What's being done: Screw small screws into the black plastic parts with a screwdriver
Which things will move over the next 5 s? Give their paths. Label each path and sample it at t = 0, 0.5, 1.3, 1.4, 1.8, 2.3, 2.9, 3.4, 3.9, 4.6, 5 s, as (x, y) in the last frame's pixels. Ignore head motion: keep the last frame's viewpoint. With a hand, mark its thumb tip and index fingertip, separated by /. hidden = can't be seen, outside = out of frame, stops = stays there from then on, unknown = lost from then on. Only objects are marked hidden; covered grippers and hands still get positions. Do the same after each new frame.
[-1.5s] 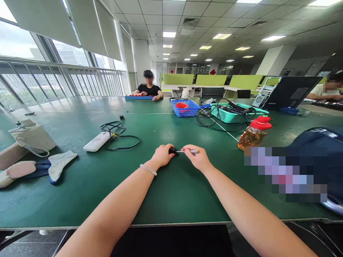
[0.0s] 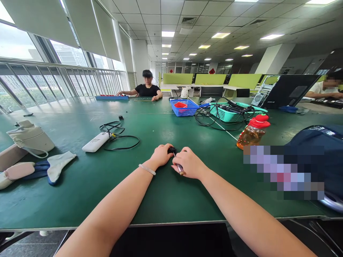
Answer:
small purple-handled screwdriver: (179, 166) (183, 160) (181, 163) (181, 163) (181, 159) (189, 149) (191, 147) (193, 145) (188, 149) (189, 150) (185, 154)
right hand: (174, 164)/(177, 166) (176, 158)/(178, 162) (173, 160)/(176, 163) (174, 160)/(176, 163) (175, 156)/(177, 160) (182, 148)/(182, 150) (186, 145)/(185, 146) (190, 142)/(188, 145) (185, 148)/(183, 151) (185, 149)/(183, 153) (182, 153)/(180, 157)

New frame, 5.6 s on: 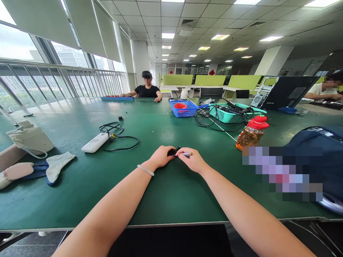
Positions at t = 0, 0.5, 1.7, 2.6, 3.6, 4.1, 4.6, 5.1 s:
small purple-handled screwdriver: (184, 154) (185, 152) (191, 146) (193, 146) stops
black plastic part: (172, 152) (173, 152) (172, 152) (172, 154) (177, 161) (108, 171) (71, 180) (71, 180)
left hand: (174, 157)/(176, 150) (174, 156)/(178, 149) (172, 150)/(169, 148) (179, 158)/(175, 148) (181, 162)/(183, 159) (115, 173)/(116, 168) (75, 160)/(80, 161) (80, 170)/(87, 168)
right hand: (179, 153)/(177, 156) (180, 151)/(178, 154) (189, 144)/(187, 148) (191, 142)/(189, 148) (193, 142)/(190, 148) (192, 142)/(189, 148) stops

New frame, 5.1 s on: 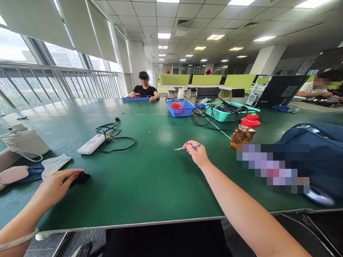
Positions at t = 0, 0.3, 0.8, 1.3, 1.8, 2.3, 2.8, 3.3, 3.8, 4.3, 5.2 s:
small purple-handled screwdriver: (188, 147) (188, 147) (187, 147) (187, 147) (186, 148) (184, 147) (180, 153) (173, 165) (171, 170) stops
black plastic part: (83, 178) (83, 178) (84, 176) (87, 173) (87, 175) (162, 154) stops
left hand: (76, 172)/(84, 170) (76, 177)/(82, 169) (77, 174)/(85, 164) (88, 174)/(92, 166) (86, 174)/(90, 165) (164, 156)/(165, 152) (167, 156)/(167, 149) (165, 157)/(167, 151) stops
right hand: (186, 143)/(184, 149) (186, 143)/(184, 149) (185, 143)/(183, 150) (185, 143)/(183, 150) (185, 144)/(183, 150) (181, 147)/(179, 148) (174, 152)/(176, 155) (168, 163)/(168, 166) (166, 170)/(168, 170) (166, 173)/(169, 171) (166, 175)/(170, 172)

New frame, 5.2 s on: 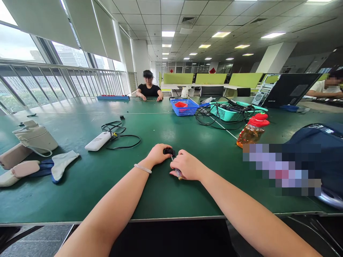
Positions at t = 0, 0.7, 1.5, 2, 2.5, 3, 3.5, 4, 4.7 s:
small purple-handled screwdriver: (177, 169) (179, 166) (181, 166) (179, 166) (179, 164) (179, 163) (180, 160) (186, 150) (187, 146)
right hand: (171, 173)/(176, 170) (173, 165)/(177, 167) (172, 163)/(176, 165) (173, 165)/(176, 167) (173, 162)/(176, 165) (173, 161)/(175, 164) (173, 159)/(176, 163) (184, 142)/(183, 151) (182, 145)/(183, 148)

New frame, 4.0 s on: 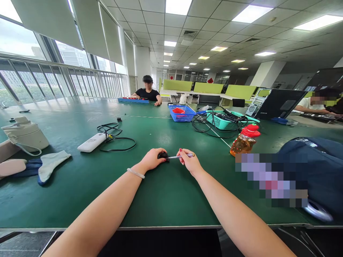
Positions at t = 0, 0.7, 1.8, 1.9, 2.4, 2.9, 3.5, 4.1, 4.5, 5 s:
small purple-handled screwdriver: (181, 156) (182, 152) (174, 161) (173, 161) (176, 159) (173, 162) (173, 167) stops
right hand: (179, 148)/(178, 157) (177, 151)/(178, 153) (169, 160)/(169, 163) (169, 161)/(168, 164) (171, 158)/(170, 161) (168, 160)/(169, 164) (167, 164)/(170, 168) (167, 163)/(170, 167) (165, 171)/(169, 171) (168, 164)/(171, 169)

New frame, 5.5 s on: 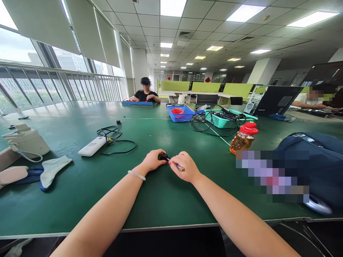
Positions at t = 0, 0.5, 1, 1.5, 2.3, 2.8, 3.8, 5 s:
small purple-handled screwdriver: (176, 165) (183, 160) (172, 175) (172, 172) (175, 165) (183, 156) stops
right hand: (171, 162)/(172, 167) (175, 158)/(178, 163) (163, 172)/(169, 172) (165, 168)/(169, 171) (168, 162)/(171, 164) (179, 150)/(180, 159) (176, 152)/(176, 159) (176, 152)/(177, 161)

